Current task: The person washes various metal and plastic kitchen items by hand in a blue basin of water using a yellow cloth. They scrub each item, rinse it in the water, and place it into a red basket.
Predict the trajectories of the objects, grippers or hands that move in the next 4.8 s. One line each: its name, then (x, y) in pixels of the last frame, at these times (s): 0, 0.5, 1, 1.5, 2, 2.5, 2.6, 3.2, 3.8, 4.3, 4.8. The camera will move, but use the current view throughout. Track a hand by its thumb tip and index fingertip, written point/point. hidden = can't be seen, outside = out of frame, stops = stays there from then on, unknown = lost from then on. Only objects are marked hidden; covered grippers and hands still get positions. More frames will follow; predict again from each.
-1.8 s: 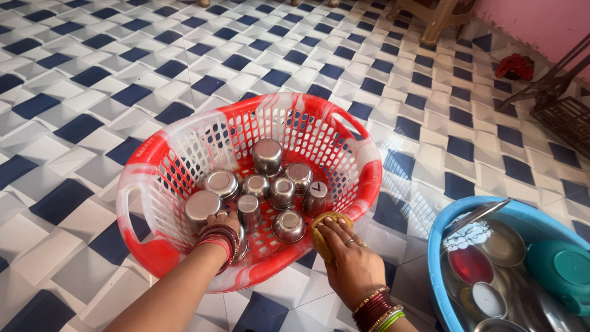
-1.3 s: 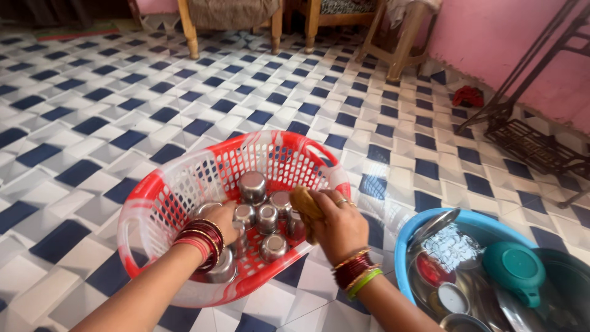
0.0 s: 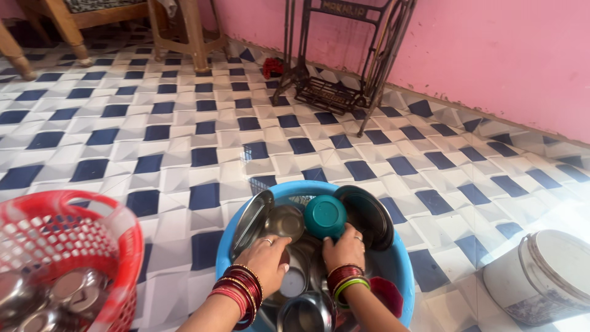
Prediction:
yellow cloth: hidden hidden hidden hidden outside outside outside outside outside (137, 274) (226, 250)
teal mug with steel lining: (325, 216) (327, 209) (325, 216) (331, 206) (306, 223) (214, 285) (180, 296) outside (15, 322) (145, 266) (206, 258)
left hand: (285, 267)/(287, 240) (291, 254)/(290, 230) (292, 254)/(289, 230) (288, 255)/(285, 224) (270, 277)/(273, 235) (198, 277)/(195, 256) (160, 270)/(156, 257) outside outside (138, 281)/(139, 276) (211, 269)/(204, 273)
right hand: (327, 238)/(348, 224) (312, 238)/(319, 235) (319, 218)/(328, 219) (339, 208)/(335, 213) (291, 247)/(299, 237) (208, 287)/(222, 257) (191, 286)/(215, 233) outside/(65, 324) (131, 305)/(138, 292) (135, 281)/(171, 268) (219, 261)/(239, 226)

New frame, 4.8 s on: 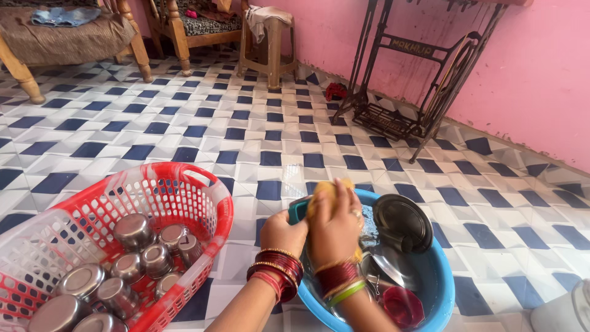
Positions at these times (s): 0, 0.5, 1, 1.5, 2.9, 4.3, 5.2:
yellow cloth: (323, 201) (337, 247) (333, 252) (328, 251) (316, 247) (337, 252) (343, 194)
teal mug with steel lining: (300, 211) (322, 220) (326, 215) (320, 217) hidden (305, 239) (290, 235)
left hand: (312, 210)/(302, 217) (319, 215)/(311, 219) (312, 208)/(308, 217) (302, 187)/(297, 202) (300, 197)/(302, 225) (289, 183)/(288, 210) (256, 206)/(282, 226)
right hand: (314, 209)/(330, 189) (357, 191)/(341, 194) (360, 193)/(336, 197) (353, 193)/(332, 193) (320, 205)/(319, 210) (333, 207)/(328, 208) (377, 148)/(356, 151)

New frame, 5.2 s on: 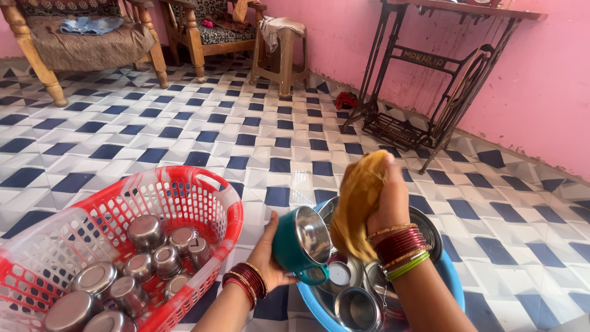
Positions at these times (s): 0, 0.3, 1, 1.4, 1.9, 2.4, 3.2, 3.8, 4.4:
yellow cloth: (358, 203) (329, 212) hidden hidden hidden (311, 239) (317, 244) (338, 231) (330, 210)
teal mug with steel lining: (302, 242) (303, 237) (299, 253) (305, 231) (313, 222) (323, 230) (315, 236) (315, 226) (314, 219)
left hand: (271, 212)/(294, 233) (277, 211)/(306, 225) (308, 208)/(315, 238) (298, 202)/(311, 221) (297, 194)/(313, 217) (308, 195)/(320, 208) (309, 198)/(317, 225) (303, 206)/(304, 214) (296, 194)/(313, 205)
right hand: (392, 159)/(371, 161) (348, 203)/(353, 196) (284, 255)/(285, 252) (291, 248)/(303, 220) (291, 238)/(297, 224) (286, 240)/(302, 223) (288, 252)/(298, 231) (310, 232)/(315, 224) (314, 207)/(307, 219)

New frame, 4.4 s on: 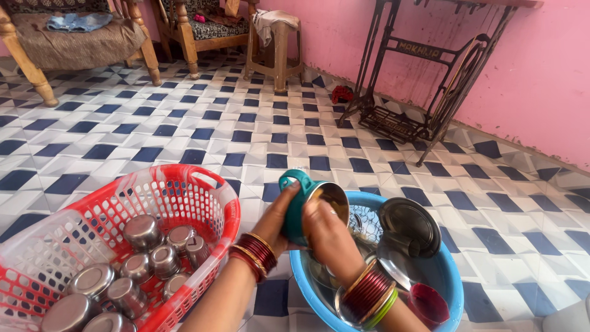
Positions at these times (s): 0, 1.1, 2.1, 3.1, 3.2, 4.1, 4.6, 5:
yellow cloth: (328, 200) hidden (309, 235) (213, 249) (210, 256) stops
teal mug with steel lining: (312, 210) (299, 221) (283, 212) (173, 228) (169, 232) (175, 270) (175, 275) (163, 278)
left hand: (293, 185)/(310, 196) (291, 193)/(298, 201) (273, 178)/(287, 195) (186, 241)/(158, 199) (178, 250)/(158, 207) (166, 300)/(176, 249) (168, 304)/(176, 251) (173, 250)/(184, 236)
right hand: (311, 197)/(305, 210) (315, 243)/(306, 224) (288, 251)/(299, 233) (214, 257)/(213, 241) (211, 262)/(205, 248) (208, 263)/(196, 247) (207, 263)/(198, 245) (200, 267)/(200, 249)

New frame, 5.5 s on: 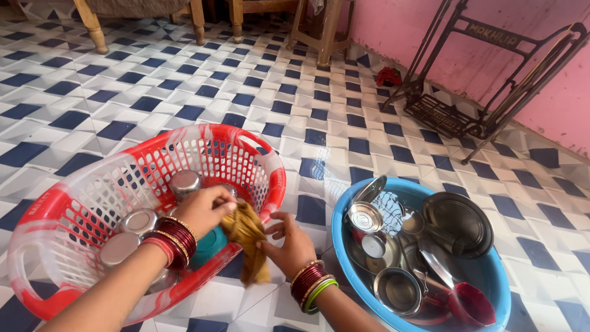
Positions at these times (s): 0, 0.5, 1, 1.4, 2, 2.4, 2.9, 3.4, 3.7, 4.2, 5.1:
yellow cloth: (247, 236) (240, 245) (246, 243) (239, 245) (228, 250) (228, 250) (228, 250) (228, 250) (228, 250) (228, 250) (323, 210)
small round steel lid: (364, 218) (364, 218) (364, 218) (364, 218) (364, 218) (371, 226) (371, 234) (402, 229) (384, 231) (249, 199) (296, 203)
left hand: (234, 206)/(232, 205) (227, 247)/(226, 235) (242, 245)/(246, 223) (309, 246)/(314, 223) (372, 238)/(371, 222) (363, 244)/(366, 226) (386, 251)/(377, 204) (404, 252)/(411, 195) (395, 259)/(385, 204) (260, 197)/(252, 176) (300, 178)/(307, 172)
right hand: (260, 245)/(272, 218) (253, 257)/(247, 242) (262, 275)/(263, 235) (317, 250)/(317, 229) (380, 236)/(388, 207) (368, 247)/(372, 235) (383, 220)/(377, 224) (424, 217)/(414, 223) (411, 210)/(401, 214) (275, 228)/(275, 217) (335, 195)/(333, 197)

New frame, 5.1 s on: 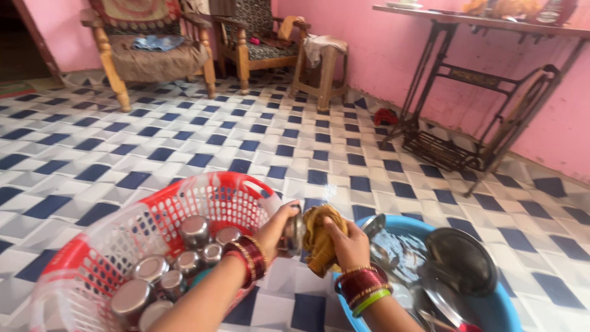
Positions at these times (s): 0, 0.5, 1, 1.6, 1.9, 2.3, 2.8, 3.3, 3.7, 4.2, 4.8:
yellow cloth: (322, 236) (362, 232) (377, 252) (381, 228) (357, 287) (372, 271) (384, 227) (393, 251) (402, 269) (416, 270) (395, 272)
small round steel lid: (294, 230) (349, 237) (362, 250) (361, 258) (359, 251) (356, 242) (373, 240) (391, 238) (407, 236) (411, 243) (399, 244)
left hand: (294, 206)/(302, 200) (354, 199)/(366, 210) (375, 216)/(388, 231) (378, 214)/(394, 230) (371, 215)/(370, 230) (377, 213)/(383, 234) (372, 214)/(383, 220) (412, 225)/(420, 236) (428, 236)/(425, 246) (428, 238)/(423, 247) (414, 233)/(417, 245)
right hand: (327, 220)/(327, 222) (365, 233)/(360, 219) (380, 253)/(376, 236) (392, 249)/(390, 241) (367, 255)/(366, 259) (394, 233)/(377, 242) (420, 225)/(420, 216) (422, 220)/(411, 217) (429, 212)/(410, 220) (430, 224)/(409, 226) (423, 225)/(408, 225)

